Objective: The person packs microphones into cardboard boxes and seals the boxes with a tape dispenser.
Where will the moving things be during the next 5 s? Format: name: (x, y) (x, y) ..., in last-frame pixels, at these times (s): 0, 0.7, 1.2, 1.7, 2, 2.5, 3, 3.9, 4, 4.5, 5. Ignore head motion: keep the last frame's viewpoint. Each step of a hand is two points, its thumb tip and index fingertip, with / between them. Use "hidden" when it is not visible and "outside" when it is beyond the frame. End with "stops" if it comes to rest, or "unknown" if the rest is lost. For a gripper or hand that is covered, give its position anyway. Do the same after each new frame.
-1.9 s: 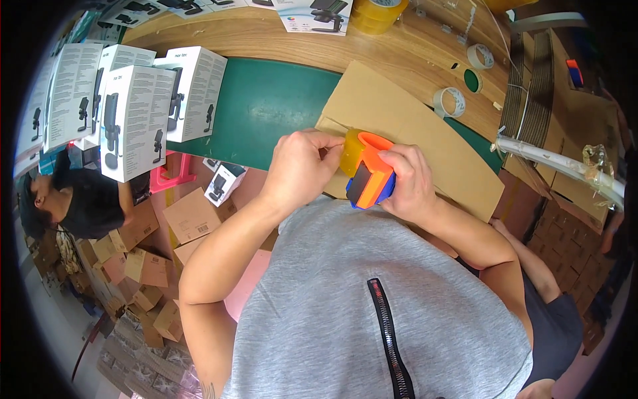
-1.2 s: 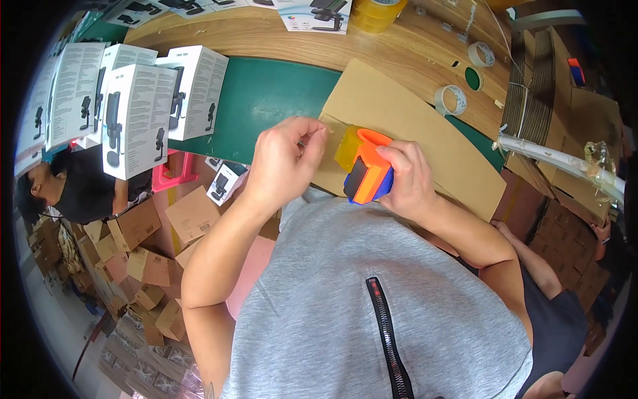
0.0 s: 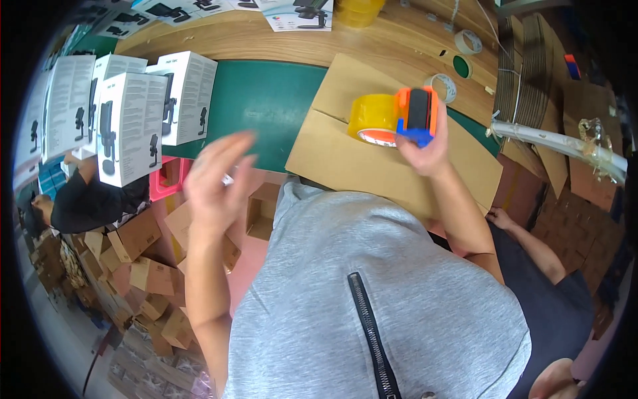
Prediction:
orange and blue tape dispenser: (395, 118) (373, 166) (374, 177) (386, 156) (374, 156) (582, 208) stops
brown cardboard carton: (262, 211) (262, 211) (262, 211) (262, 211) (262, 211) (262, 211) (262, 211) (262, 211) (262, 211) (278, 258) (261, 251)
left hand: (245, 161)/(247, 141) (353, 194)/(354, 178) (360, 224)/(337, 174) (334, 187)/(288, 127) (297, 178)/(281, 141) (235, 146)/(255, 140) (270, 183)/(283, 194) (298, 268)/(291, 273) (303, 273)/(296, 278) (309, 281)/(311, 284) (266, 260)/(259, 262)
right hand: (397, 135)/(416, 92) (391, 190)/(359, 133) (393, 217)/(375, 143) (418, 210)/(424, 142) (389, 175)/(380, 125) (471, 166)/(423, 120) (279, 174)/(272, 171) (291, 206)/(296, 202) (286, 203)/(285, 196) (291, 213)/(288, 210) (295, 200)/(298, 191)

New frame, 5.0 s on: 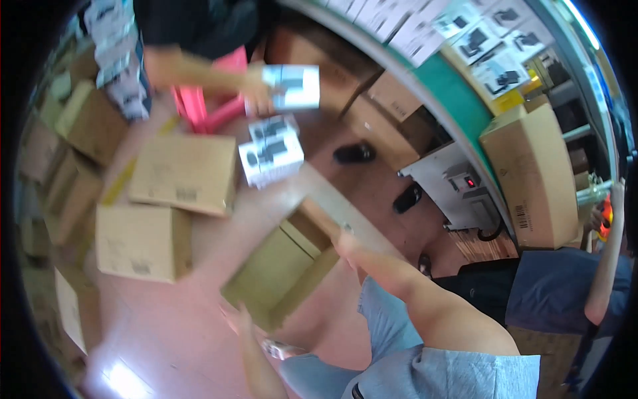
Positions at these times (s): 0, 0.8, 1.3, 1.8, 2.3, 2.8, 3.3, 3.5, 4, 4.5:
brown cardboard carton: (282, 265) (292, 241) stops
white microphone box: outside outside outside hidden (493, 6) (459, 6) (481, 14) (512, 19) (516, 45) (374, 228)
white microphone box: hidden hidden hidden hidden outside outside outside outside (446, 26) (334, 267)
white microphone box: hidden outside hidden hidden hidden hidden outside hidden outside (280, 287)
white microphone box: outside outside outside outside outside outside outside outside hidden (229, 307)
left hand: (246, 295)/(226, 295) outside unknown
right hand: (346, 231)/(356, 222) outside/(422, 20) outside unknown

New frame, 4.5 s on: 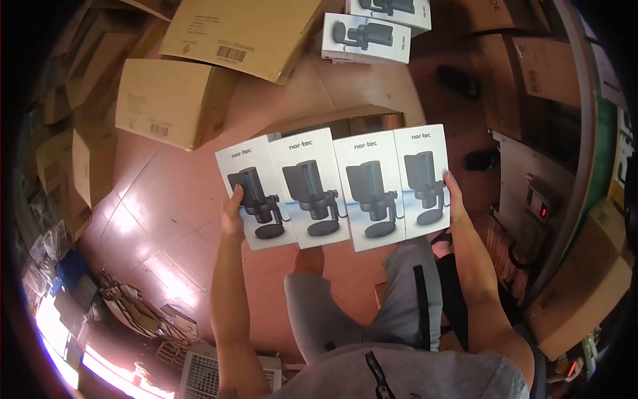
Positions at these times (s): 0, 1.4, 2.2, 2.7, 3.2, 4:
white microphone box: (424, 180) (399, 158) (395, 163) (395, 163) (395, 163) (390, 140)
white microphone box: (369, 190) (356, 165) (359, 169) (359, 149) (354, 135) (354, 135)
white microphone box: (311, 188) (317, 171) (318, 173) (313, 158) (317, 141) (317, 141)
white microphone box: (255, 194) (276, 180) (276, 189) (276, 189) (276, 189) (286, 164)
left hand: (238, 186)/(251, 184) (256, 173)/(257, 167) (327, 205)/(336, 163) (325, 199)/(343, 179) (326, 202)/(311, 174) (309, 189)/(282, 164)
right hand: (448, 169)/(426, 170) (416, 154)/(422, 144) (356, 190)/(340, 165) (362, 193)/(342, 168) (361, 187)/(359, 165) (378, 174)/(390, 142)

